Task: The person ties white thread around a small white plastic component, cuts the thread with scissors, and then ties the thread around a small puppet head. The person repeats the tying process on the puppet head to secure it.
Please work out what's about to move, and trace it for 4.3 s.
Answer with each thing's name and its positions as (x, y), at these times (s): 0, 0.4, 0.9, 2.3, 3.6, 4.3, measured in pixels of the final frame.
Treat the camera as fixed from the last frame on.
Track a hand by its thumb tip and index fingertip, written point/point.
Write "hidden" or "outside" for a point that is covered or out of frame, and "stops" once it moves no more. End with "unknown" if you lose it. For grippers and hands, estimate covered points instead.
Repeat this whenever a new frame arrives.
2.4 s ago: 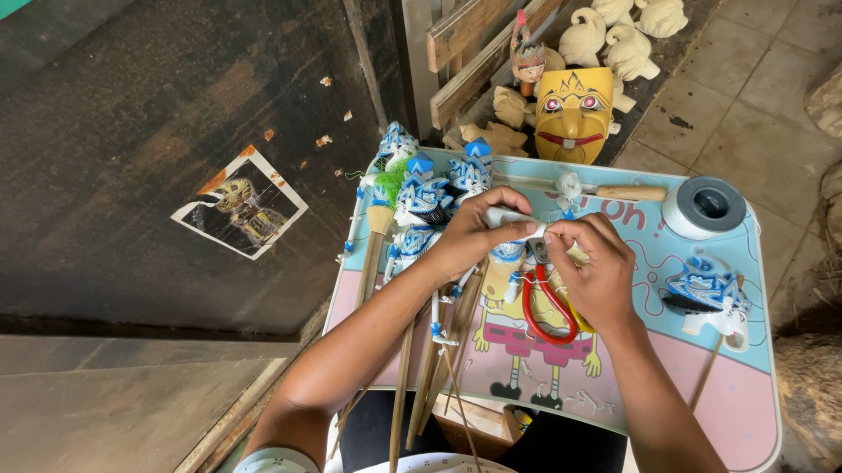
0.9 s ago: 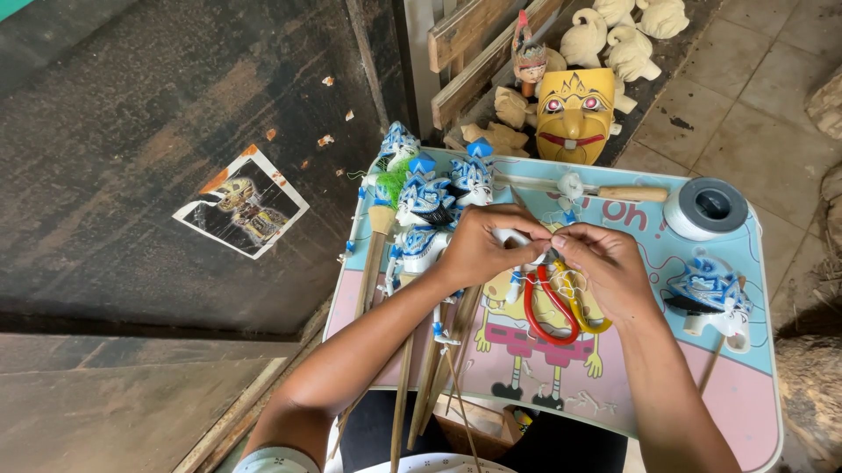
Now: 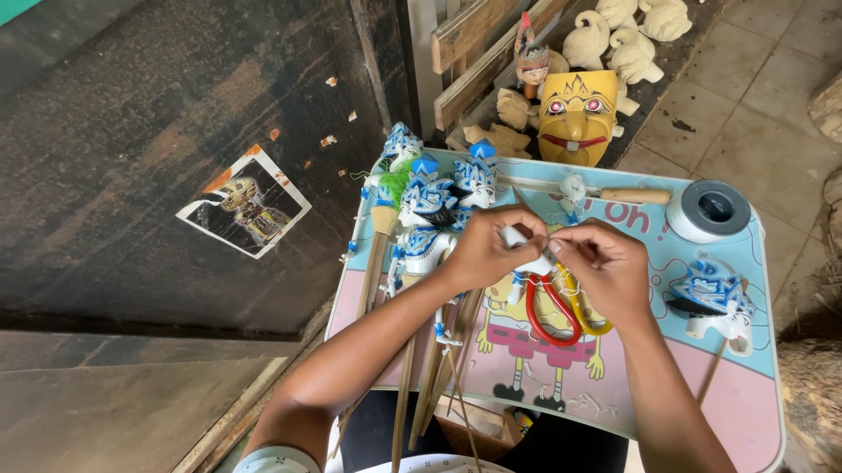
small white puppet torso: (524, 251) (523, 251) (528, 232) (524, 219) stops
white thread: (546, 242) (545, 244) (568, 240) (558, 233) stops
left hand: (547, 240)/(548, 237) (541, 239)/(551, 234) (549, 254)/(544, 216) (537, 239)/(528, 201) (535, 234)/(535, 207) (539, 237)/(536, 211)
right hand: (551, 247)/(552, 236) (551, 243)/(551, 237) (582, 230)/(578, 226) (564, 233)/(562, 232) (560, 235)/(555, 236) (560, 234)/(557, 237)

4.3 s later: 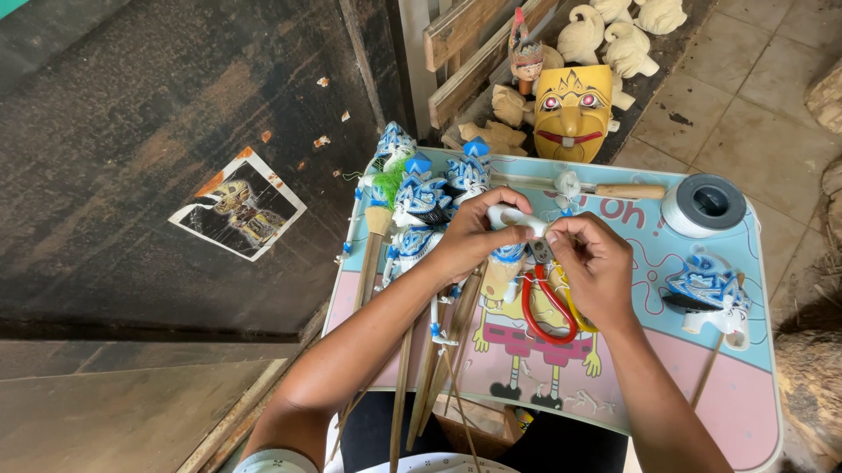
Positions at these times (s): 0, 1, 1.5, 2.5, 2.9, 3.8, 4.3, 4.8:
small white puppet torso: (514, 221) (511, 235) (514, 244) (519, 258) (523, 256) (521, 247) stops
white thread: (547, 231) (550, 233) (551, 240) (551, 255) (551, 253) (551, 238) (552, 242) (548, 246)
left hand: (533, 235)/(530, 209) (546, 238)/(551, 225) (546, 242)/(553, 236) (545, 253)/(550, 254) (541, 248)/(555, 249) (547, 242)/(555, 230) (549, 243)/(554, 238) (548, 244)/(548, 242)
right hand: (553, 233)/(550, 236) (558, 241)/(555, 241) (558, 247)/(552, 244) (552, 261)/(548, 258) (555, 261)/(549, 257) (559, 243)/(554, 242) (558, 247)/(553, 243) (555, 251)/(553, 250)

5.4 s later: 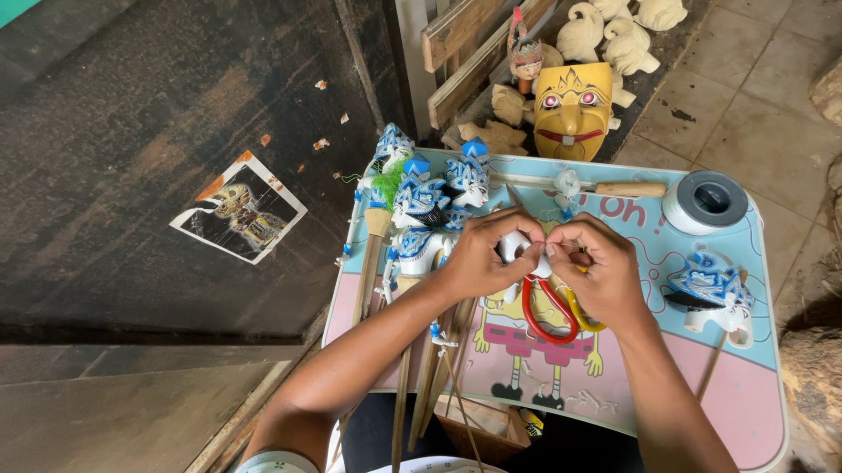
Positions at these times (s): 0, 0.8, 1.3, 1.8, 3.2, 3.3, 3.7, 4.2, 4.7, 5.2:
small white puppet torso: (520, 248) (521, 249) (520, 251) (516, 248) (513, 231) (513, 231) (516, 228) (516, 225) (520, 226) (524, 224)
white thread: (545, 246) (543, 244) (539, 242) (547, 240) (532, 228) (531, 228) (533, 225) (543, 221) (551, 225) (559, 223)
left hand: (540, 243)/(544, 241) (540, 242)/(543, 239) (535, 236)/(545, 234) (544, 240)/(549, 236) (501, 193)/(512, 193) (501, 194)/(513, 191) (504, 193)/(512, 190) (499, 196)/(510, 189) (503, 214)/(521, 200) (503, 232)/(522, 203)
right hand: (551, 248)/(548, 248) (548, 244)/(547, 244) (547, 242)/(545, 241) (555, 247)/(552, 246) (546, 242)/(542, 242) (545, 241)/(541, 242) (546, 235)/(542, 230) (557, 231)/(553, 218) (558, 231)/(557, 215) (565, 223)/(567, 215)

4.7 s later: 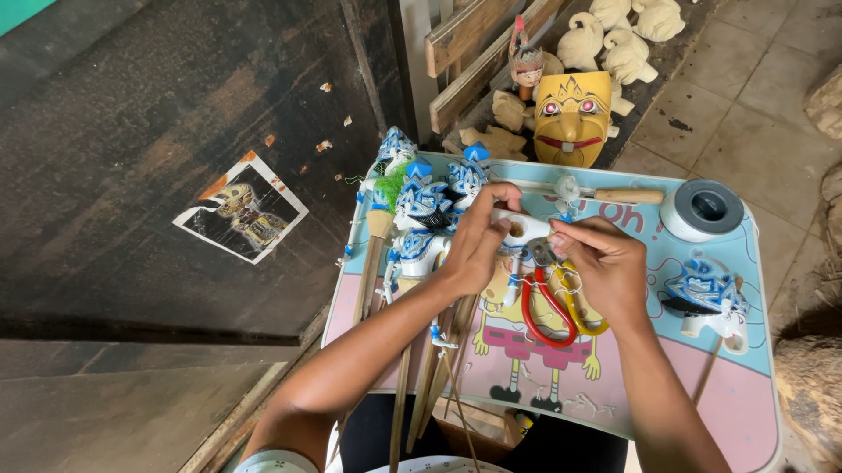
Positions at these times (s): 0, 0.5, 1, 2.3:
left hand: (505, 217)/(523, 203) (504, 235)/(523, 207) stops

